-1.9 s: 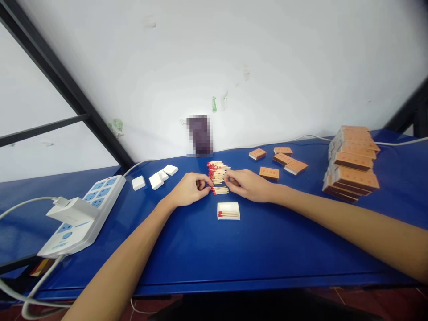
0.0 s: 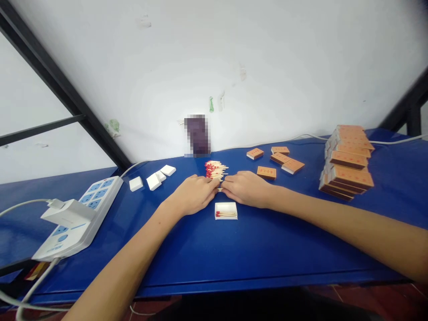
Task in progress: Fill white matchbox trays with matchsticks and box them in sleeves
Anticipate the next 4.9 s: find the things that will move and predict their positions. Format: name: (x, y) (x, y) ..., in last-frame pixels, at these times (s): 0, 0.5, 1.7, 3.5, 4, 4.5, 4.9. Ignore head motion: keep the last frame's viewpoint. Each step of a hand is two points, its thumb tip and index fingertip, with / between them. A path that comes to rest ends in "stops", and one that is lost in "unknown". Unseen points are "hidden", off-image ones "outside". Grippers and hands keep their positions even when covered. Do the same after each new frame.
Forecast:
white matchbox tray with matches: (226, 210) (226, 210) (226, 210) (229, 209) (231, 208) (233, 205) (232, 203)
small bunch of red-tipped matchsticks: (219, 190) (219, 191) (223, 200) hidden hidden hidden hidden
left hand: (218, 190)/(213, 191) (218, 190)/(215, 192) (223, 204)/(219, 211) (230, 210)/(230, 211) (234, 207)/(227, 209) (233, 218)/(224, 206) (234, 216)/(224, 201)
right hand: (223, 191)/(226, 190) (225, 193)/(229, 195) (225, 205)/(236, 210) unknown

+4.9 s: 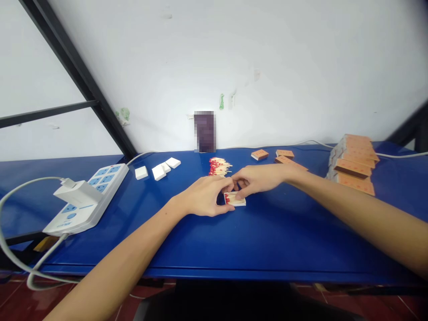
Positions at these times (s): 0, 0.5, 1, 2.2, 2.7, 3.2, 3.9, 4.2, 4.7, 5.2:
left hand: (236, 211)/(227, 196) (248, 180)/(257, 191) (236, 164)/(237, 183) (207, 178)/(207, 180) (209, 177)/(206, 180) (211, 175)/(210, 179) (213, 178)/(213, 179) (211, 174)/(211, 177) (208, 177)/(209, 179) (205, 183)/(209, 180)
right hand: (239, 200)/(241, 195) (240, 261)/(252, 253) (231, 225)/(238, 228) (228, 180)/(226, 180) (229, 180)/(226, 181) (229, 182)/(229, 183) (230, 180)/(223, 176) (229, 180)/(221, 181) (232, 180)/(228, 181) (230, 181)/(229, 183)

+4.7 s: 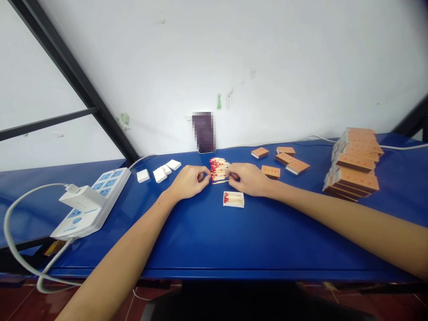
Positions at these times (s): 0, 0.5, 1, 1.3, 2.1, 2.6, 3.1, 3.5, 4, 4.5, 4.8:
right hand: (232, 179)/(229, 180) (231, 181)/(230, 182) (228, 181)/(223, 182) (227, 181)/(220, 181) (227, 181)/(220, 182) (227, 181)/(221, 181) (227, 181)/(220, 182) (227, 182)/(218, 181) (227, 180)/(221, 181) (229, 179)/(222, 180) (229, 175)/(225, 176)

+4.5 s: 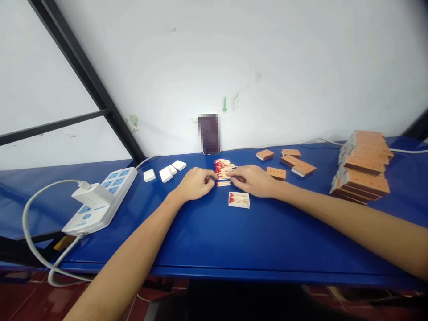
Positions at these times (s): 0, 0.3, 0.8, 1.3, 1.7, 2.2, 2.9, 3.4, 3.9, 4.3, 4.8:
left hand: (210, 181)/(218, 181) (211, 182)/(218, 184) (209, 178)/(217, 175) (215, 179)/(215, 178) (216, 178)/(216, 178) (214, 186)/(214, 188) (220, 192)/(216, 190) (221, 190)/(220, 191) (216, 184)/(216, 184) stops
right hand: (234, 180)/(227, 180) (234, 176)/(230, 176) (234, 176)/(232, 177) (233, 177)/(234, 179) (232, 178)/(233, 180) (233, 188)/(235, 190) (233, 183)/(234, 186) (232, 186)/(229, 190) (232, 188)/(228, 192) (231, 187)/(223, 187) (230, 187)/(222, 188)

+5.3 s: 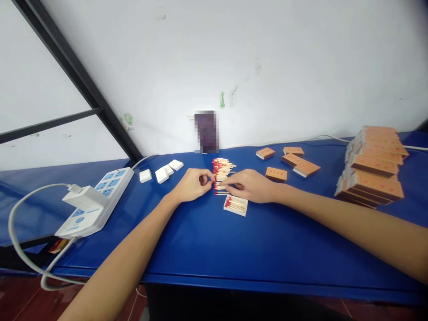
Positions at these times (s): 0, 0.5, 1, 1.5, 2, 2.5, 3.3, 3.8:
small bunch of red-tipped matchsticks: (221, 189) (222, 189) (222, 187) (223, 185) (223, 186) (223, 186) (225, 183) (231, 188)
left hand: (210, 184)/(214, 185) (212, 185)/(216, 185) (220, 193)/(217, 187) (222, 187)/(219, 186) (223, 188)/(218, 188) (225, 188)/(219, 188) (224, 187)/(220, 188) (232, 192)/(227, 196)
right hand: (228, 189)/(219, 189) (228, 187)/(220, 185) (227, 187)/(226, 186) (227, 188)/(225, 188) (228, 186)/(227, 188) (229, 187)/(229, 189) (230, 185)/(232, 185) (236, 192)/(248, 196)

